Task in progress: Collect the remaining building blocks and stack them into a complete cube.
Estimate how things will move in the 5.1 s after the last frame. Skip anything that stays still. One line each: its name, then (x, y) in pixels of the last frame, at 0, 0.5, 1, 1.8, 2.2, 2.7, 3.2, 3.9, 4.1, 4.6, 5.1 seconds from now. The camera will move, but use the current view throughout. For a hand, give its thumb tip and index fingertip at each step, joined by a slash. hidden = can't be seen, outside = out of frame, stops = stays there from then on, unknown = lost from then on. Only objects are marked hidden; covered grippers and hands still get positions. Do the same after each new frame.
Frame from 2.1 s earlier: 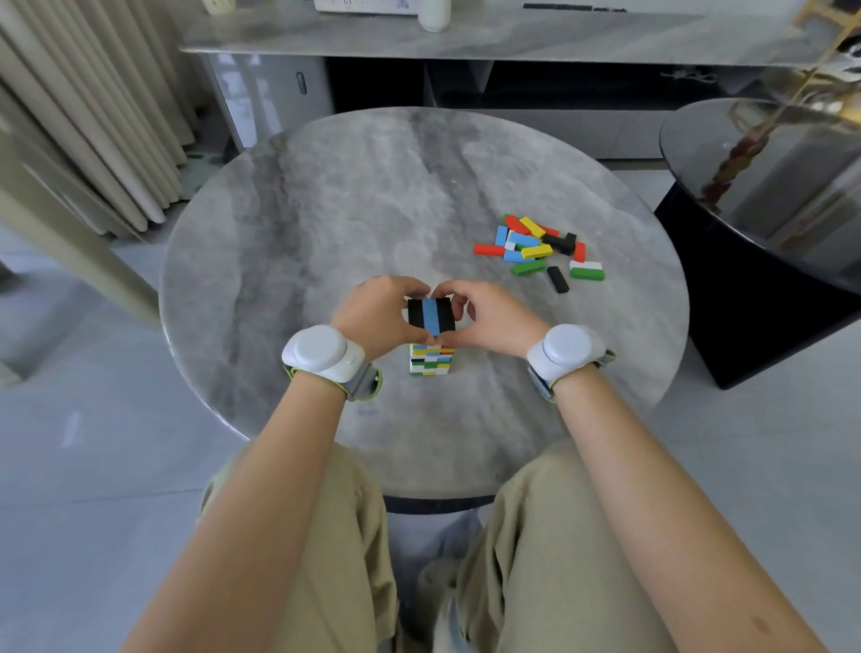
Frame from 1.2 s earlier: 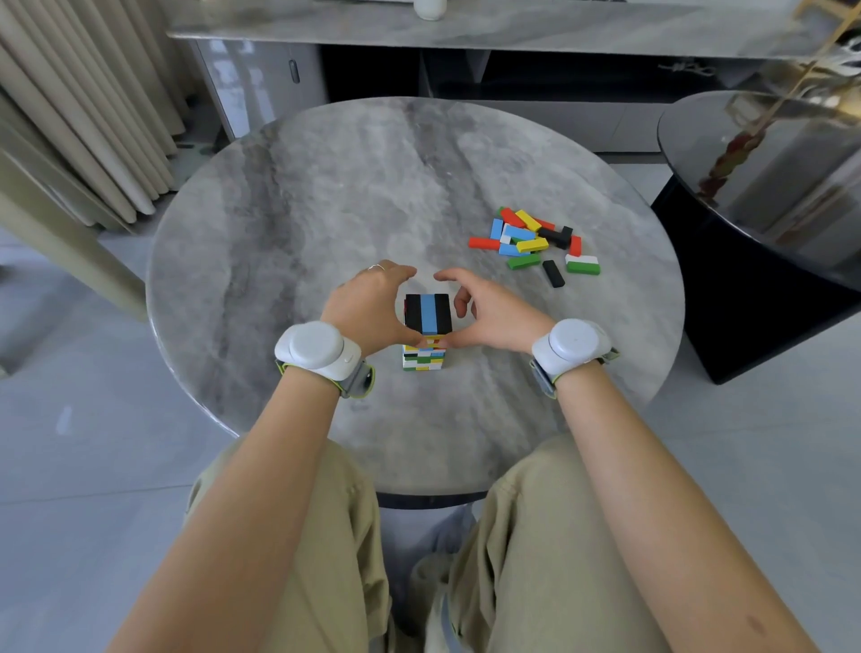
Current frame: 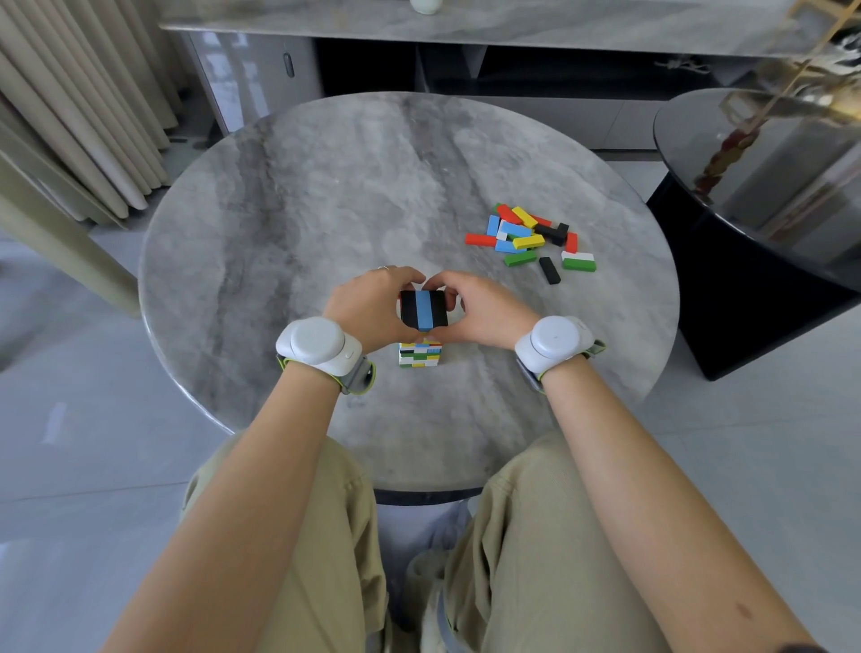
green block: (521, 257) (521, 257) (521, 257) (526, 258) (533, 292) (542, 338) (540, 337) (541, 343) (537, 334) (525, 333) (425, 295)
black block: (549, 269) (549, 269) (549, 269) (558, 276) (556, 282) (555, 338) (550, 337) (551, 340) (548, 332) (538, 330) (428, 284)
green block: (579, 265) (579, 265) (576, 269) (574, 272) (568, 281) (565, 317) (563, 332) (564, 335) (561, 330) (548, 324) (430, 273)
left hand: (424, 330)/(424, 273) (435, 335)/(429, 264) (568, 293)/(562, 266) (554, 277)/(545, 262) (558, 296)/(549, 267) (556, 352)/(546, 321) (558, 361)/(548, 312) (560, 371)/(545, 309) (538, 345)/(538, 296) (532, 308)/(517, 243) (381, 239)/(389, 276)
right hand: (425, 333)/(423, 289) (431, 335)/(437, 259) (575, 292)/(566, 258) (583, 295)/(568, 265) (570, 301)/(564, 289) (568, 342)/(573, 335) (569, 355)/(548, 312) (565, 348)/(564, 299) (529, 343)/(569, 325) (524, 339)/(562, 329) (426, 310)/(423, 273)

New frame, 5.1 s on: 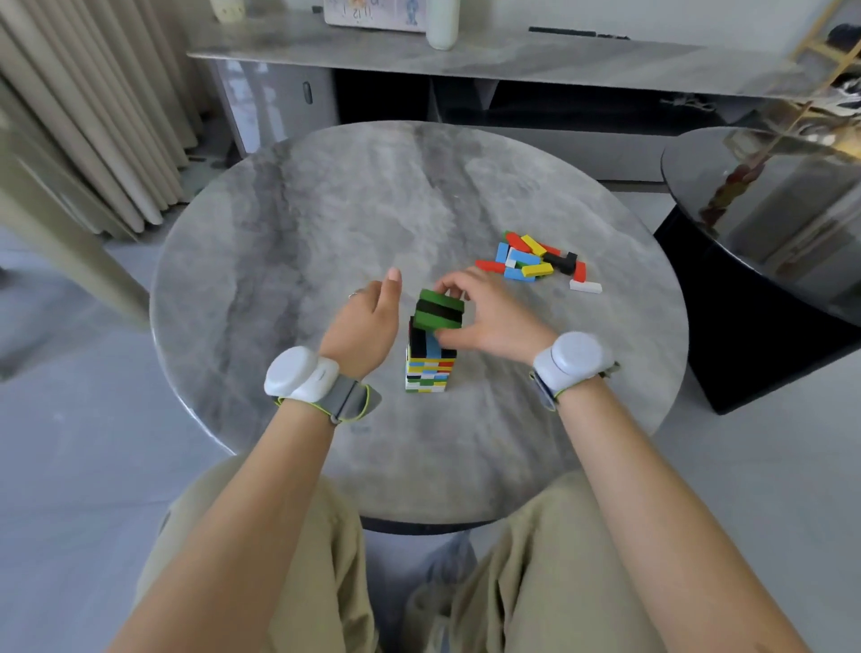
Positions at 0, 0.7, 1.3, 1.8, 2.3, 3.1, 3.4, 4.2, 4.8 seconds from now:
green block: (436, 322) (431, 340) (432, 345) stops
black block: (439, 311) (432, 326) (433, 330) stops
green block: (441, 300) (432, 314) stops
left hand: (395, 266)/(400, 302) (411, 283)/(406, 315) (406, 286)/(391, 326) (410, 294)/(405, 311) (412, 286)/(432, 325) (430, 364)/(430, 309) (427, 361)/(429, 321) (439, 366)/(408, 290) (412, 304)/(420, 321)
right hand: (436, 337)/(434, 299) (429, 353)/(423, 309) (427, 359)/(423, 312) (462, 286)/(452, 286) (448, 284)/(431, 307) (435, 367)/(430, 305) (434, 360)/(427, 311) (438, 374)/(463, 301) (453, 290)/(434, 302)

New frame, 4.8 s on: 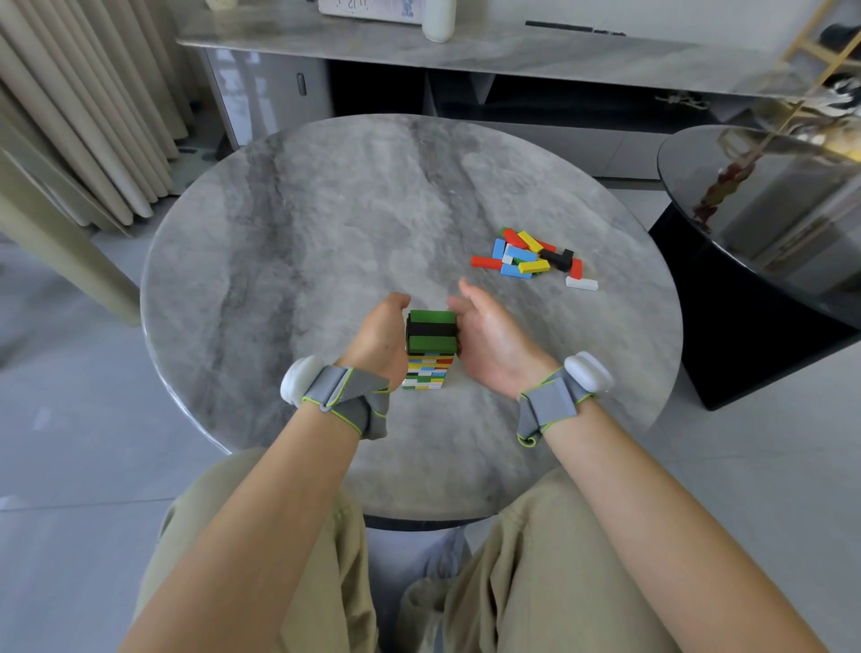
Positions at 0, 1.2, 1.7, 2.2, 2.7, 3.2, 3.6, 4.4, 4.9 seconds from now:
yellow block: (534, 267) (534, 267) (534, 267) (537, 290) (539, 315) (542, 341) (543, 350) (556, 341) (460, 280)
white block: (581, 283) (581, 283) (581, 283) (578, 283) (566, 309) (552, 340) (553, 343) (564, 343) (476, 281)
red block: (576, 268) (576, 268) (576, 268) (580, 268) (578, 300) (572, 333) (567, 347) (577, 344) (495, 281)
left hand: (410, 300)/(418, 317) (409, 267)/(400, 270) (578, 305)/(580, 293) (549, 292)/(543, 250) (569, 326)/(565, 303) (549, 364)/(545, 327) (546, 358)/(549, 324) (554, 349)/(563, 307) (479, 305)/(471, 218)
right hand: (452, 286)/(431, 298) (518, 269)/(480, 282) (586, 312)/(585, 277) (594, 298)/(581, 264) (583, 316)/(569, 296) (577, 343)/(572, 339) (564, 368)/(567, 348) (567, 363)/(565, 329) (478, 311)/(476, 264)

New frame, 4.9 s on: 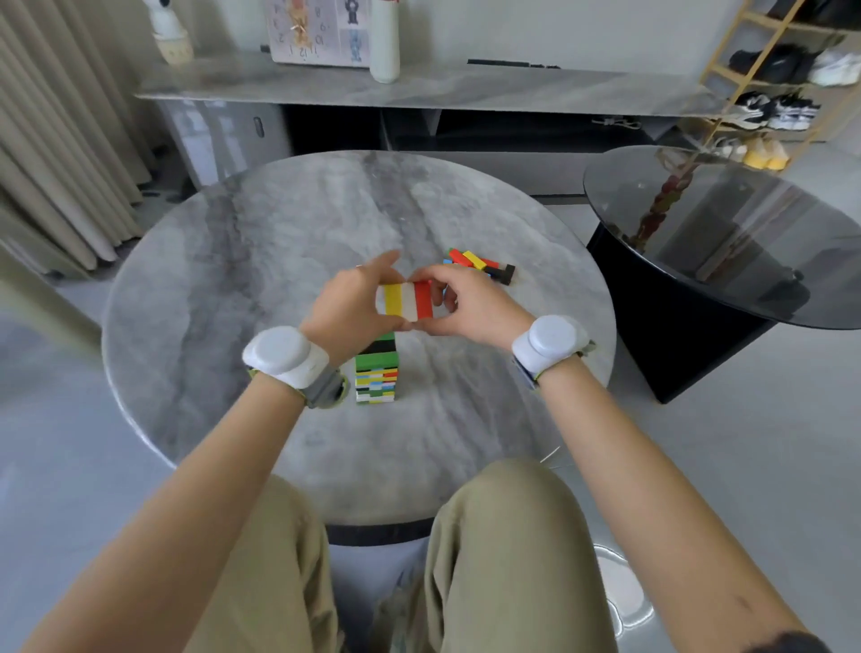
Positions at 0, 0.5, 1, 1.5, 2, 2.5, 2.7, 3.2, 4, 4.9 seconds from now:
yellow block: (393, 300) (365, 336) (360, 340) stops
white block: (408, 300) (381, 336) (375, 340) stops
red block: (424, 299) (395, 334) (390, 338) stops
left hand: (409, 321)/(398, 246) (383, 355)/(371, 289) (378, 361)/(368, 292) (378, 370)/(370, 292) (371, 363)/(369, 294) (374, 363)/(373, 299) (377, 365)/(374, 296) (376, 365)/(375, 295) (348, 309)/(359, 339) (361, 314)/(360, 329)
right hand: (411, 327)/(407, 285) (384, 357)/(378, 317) (379, 362)/(374, 321) (379, 372)/(374, 312) (376, 370)/(373, 323) (375, 369)/(372, 323) (371, 369)/(371, 322) (372, 376)/(372, 313) (393, 288)/(376, 334) (388, 291)/(345, 341)

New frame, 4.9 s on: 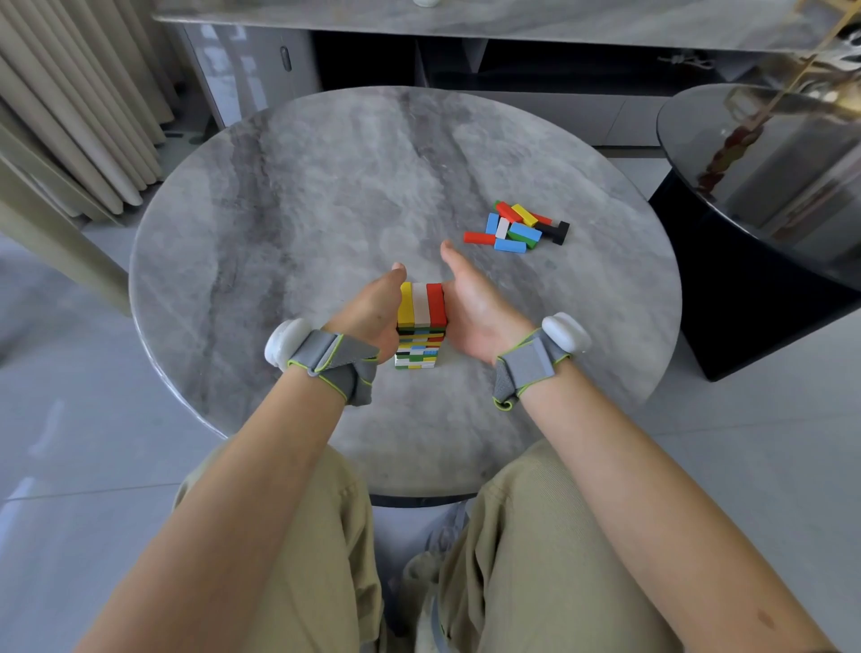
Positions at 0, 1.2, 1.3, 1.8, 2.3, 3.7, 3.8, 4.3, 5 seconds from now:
left hand: (406, 270)/(401, 287) (407, 367)/(403, 323) (407, 366)/(403, 322) (413, 358)/(411, 306) (415, 354)/(414, 302) (418, 351)/(419, 299) (418, 351)/(419, 299) (422, 349)/(423, 296) (422, 364)/(409, 289)
right hand: (437, 245)/(386, 300) (418, 372)/(420, 326) (418, 369)/(421, 323) (424, 364)/(426, 310) (417, 360)/(421, 315) (409, 352)/(415, 301) (409, 352)/(414, 303) (410, 352)/(414, 295) (416, 355)/(422, 279)

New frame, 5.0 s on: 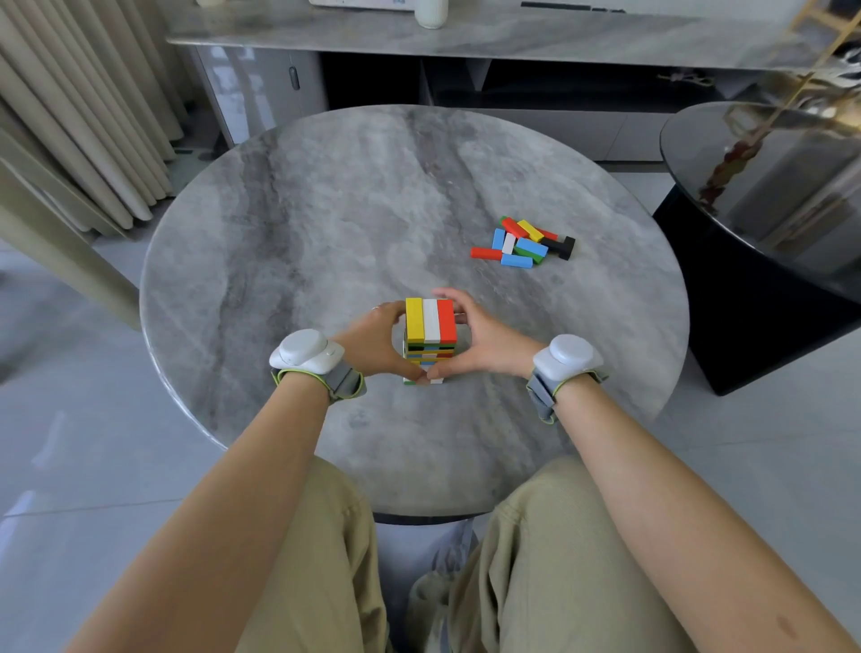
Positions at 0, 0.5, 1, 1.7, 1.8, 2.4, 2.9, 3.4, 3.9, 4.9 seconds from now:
blue block: (517, 261) (517, 261) (517, 261) (517, 261) (517, 261) (516, 262) (516, 262) (535, 319) (535, 351) hidden
blue block: (531, 248) (531, 248) (531, 248) (531, 248) (531, 248) hidden hidden (539, 301) (564, 317) (545, 333)
green block: (530, 256) (530, 256) (530, 256) (530, 256) (530, 256) (528, 251) (526, 247) (527, 304) (536, 337) (541, 347)
left hand: (431, 381)/(417, 305) (408, 291)/(392, 302) (411, 294)/(437, 318) (413, 288)/(442, 316) (407, 278)/(416, 302) (541, 240)/(572, 238) (561, 312)/(578, 314) (550, 343)/(555, 336) (546, 364)/(511, 324) (551, 371)/(523, 318)
right hand: (424, 372)/(430, 295) (453, 277)/(423, 304) (443, 287)/(418, 313) (448, 276)/(419, 309) (468, 270)/(426, 297) (510, 285)/(518, 255) (521, 276)/(516, 250) (535, 325)/(526, 313) (561, 331)/(557, 319) (541, 336)/(548, 326)

